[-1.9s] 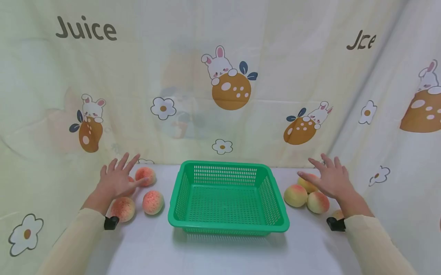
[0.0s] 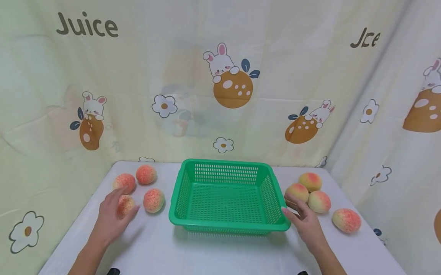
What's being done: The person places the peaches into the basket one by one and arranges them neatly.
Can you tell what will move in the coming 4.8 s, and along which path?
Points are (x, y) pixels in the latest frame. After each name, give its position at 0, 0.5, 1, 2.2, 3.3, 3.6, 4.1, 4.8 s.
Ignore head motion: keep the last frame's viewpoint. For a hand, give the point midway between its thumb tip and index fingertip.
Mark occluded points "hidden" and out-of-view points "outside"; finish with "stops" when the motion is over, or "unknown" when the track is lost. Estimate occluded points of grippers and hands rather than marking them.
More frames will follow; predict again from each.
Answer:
pink and yellow peach: (124, 206) (124, 206) (124, 206) (123, 207) (123, 207) (123, 207) (123, 205) (131, 192)
left hand: (144, 194) (138, 197) (133, 199) (134, 201) (135, 201) (135, 201) (134, 199) (142, 186)

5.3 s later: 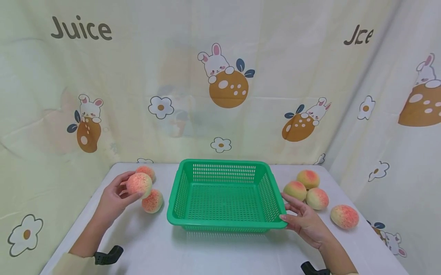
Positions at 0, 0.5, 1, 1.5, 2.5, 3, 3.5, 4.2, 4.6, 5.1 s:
pink and yellow peach: (139, 186) (154, 181) (170, 176) (182, 167) (210, 162) (224, 164) (231, 169) (240, 175) (244, 178) (249, 183)
left hand: (149, 179) (164, 175) (180, 170) (191, 162) (218, 157) (232, 160) (238, 165) (248, 170) (251, 174) (255, 178)

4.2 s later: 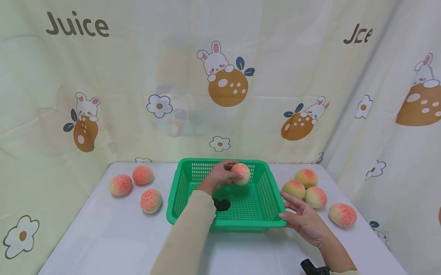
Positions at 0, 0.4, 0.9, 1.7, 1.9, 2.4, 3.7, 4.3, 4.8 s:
pink and yellow peach: (240, 174) (244, 178) (248, 182) stops
left hand: (247, 169) (250, 173) (255, 177) (255, 180) (255, 180) (253, 178) (230, 175) (205, 185) (178, 187)

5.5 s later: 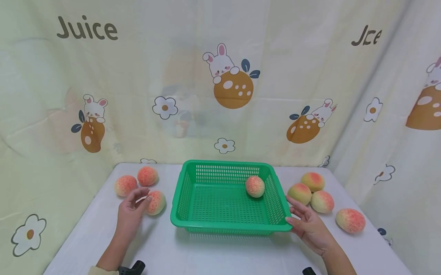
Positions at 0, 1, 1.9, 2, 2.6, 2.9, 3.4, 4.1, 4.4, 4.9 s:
pink and yellow peach: (155, 202) (155, 202) (155, 202) (154, 202) (155, 202) (154, 202) (154, 201) (157, 197) (158, 194) (163, 188)
left hand: (160, 191) (162, 193) (164, 196) (165, 196) (164, 197) (164, 196) (164, 194) (167, 191) (168, 188) (173, 181)

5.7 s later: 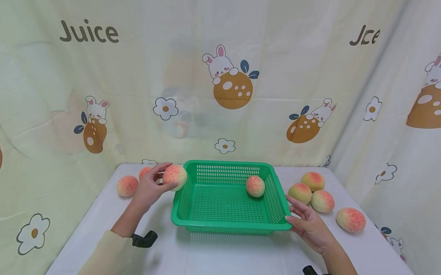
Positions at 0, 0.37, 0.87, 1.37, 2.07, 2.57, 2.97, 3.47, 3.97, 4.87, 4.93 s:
pink and yellow peach: (175, 177) (181, 174) (189, 171) (198, 169) (203, 168) (212, 166) (219, 168) (223, 170) (226, 175) (225, 184) (225, 185)
left hand: (184, 171) (190, 168) (197, 165) (206, 164) (211, 162) (220, 161) (227, 163) (232, 165) (233, 169) (232, 179) (232, 179)

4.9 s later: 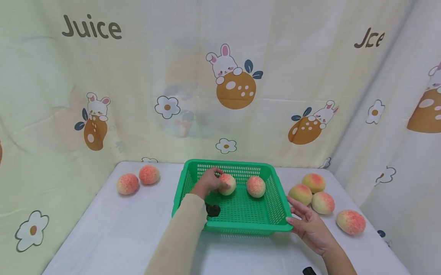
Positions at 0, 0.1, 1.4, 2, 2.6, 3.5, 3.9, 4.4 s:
left hand: (233, 179) (233, 179) (235, 180) (235, 180) (235, 180) (228, 175) (216, 167) (203, 168)

